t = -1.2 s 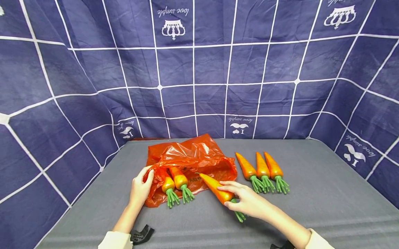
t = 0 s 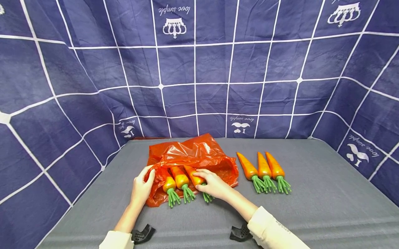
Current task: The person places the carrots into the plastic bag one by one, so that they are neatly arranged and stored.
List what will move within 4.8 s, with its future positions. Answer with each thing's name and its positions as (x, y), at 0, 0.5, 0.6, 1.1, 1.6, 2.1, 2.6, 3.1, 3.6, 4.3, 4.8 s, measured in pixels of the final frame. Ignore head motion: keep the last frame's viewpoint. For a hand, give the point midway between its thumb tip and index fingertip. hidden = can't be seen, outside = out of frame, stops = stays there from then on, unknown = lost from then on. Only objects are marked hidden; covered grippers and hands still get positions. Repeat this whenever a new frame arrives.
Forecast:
right hand: (191, 182) (186, 179) (185, 178) (184, 178) (189, 179) (193, 179) (206, 174) (222, 172) (242, 170) (266, 163) (272, 165)

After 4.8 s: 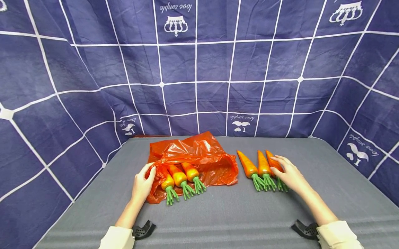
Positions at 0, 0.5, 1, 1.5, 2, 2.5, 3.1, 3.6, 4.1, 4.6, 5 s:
orange toy carrot with green stem: (275, 165) (275, 166) (276, 166) (278, 169) (277, 166) (271, 163) (257, 165) (250, 171) (242, 176) (235, 186) (228, 191)
right hand: (271, 164) (272, 168) (274, 168) (275, 171) (276, 166) (269, 164) (254, 169) (247, 175) (239, 181) (231, 191) (226, 197)

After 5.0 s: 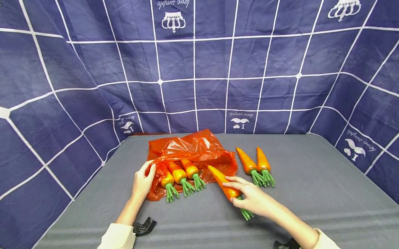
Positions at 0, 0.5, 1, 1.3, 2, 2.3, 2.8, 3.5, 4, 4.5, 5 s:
orange toy carrot with green stem: (228, 188) (218, 181) (210, 172) (207, 171) (202, 170) stops
right hand: (226, 194) (214, 186) (204, 174) (200, 172) (195, 171) (195, 170) (194, 171) (211, 168) (230, 169) (246, 162) (253, 161)

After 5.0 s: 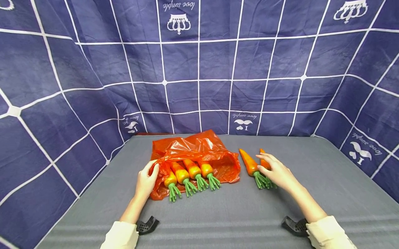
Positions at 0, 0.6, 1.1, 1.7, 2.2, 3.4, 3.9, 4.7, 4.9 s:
orange toy carrot with green stem: (265, 164) (267, 165) (267, 165) (268, 165) (270, 162) (247, 167) (239, 180) (228, 178) (222, 175)
right hand: (256, 163) (263, 166) (263, 167) (265, 167) (267, 165) (242, 174) (235, 188) (223, 182) (218, 179)

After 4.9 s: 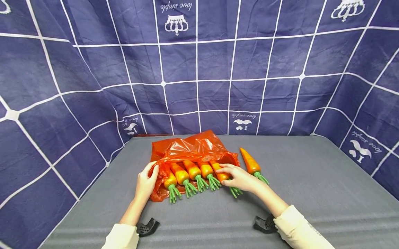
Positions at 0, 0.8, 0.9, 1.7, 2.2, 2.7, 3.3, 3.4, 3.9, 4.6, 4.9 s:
orange toy carrot with green stem: (222, 175) (215, 172) stops
right hand: (218, 179) (209, 174) (208, 174) (206, 175) (209, 177) (223, 176) (241, 167) (244, 165) (251, 163) (251, 166) (250, 168)

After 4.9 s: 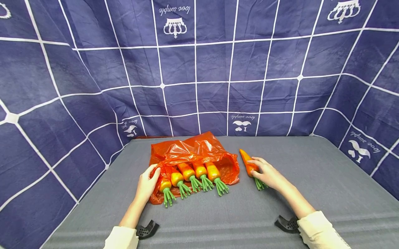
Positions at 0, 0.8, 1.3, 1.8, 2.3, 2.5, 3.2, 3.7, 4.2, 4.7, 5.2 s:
orange toy carrot with green stem: (251, 167) (251, 167) (252, 168) (255, 167) (255, 161) (253, 161) (247, 169) (247, 174) (245, 178) (247, 180) (240, 180)
right hand: (249, 168) (249, 171) (249, 171) (253, 169) (253, 164) (250, 163) (246, 173) (245, 178) (243, 181) (243, 183) (238, 183)

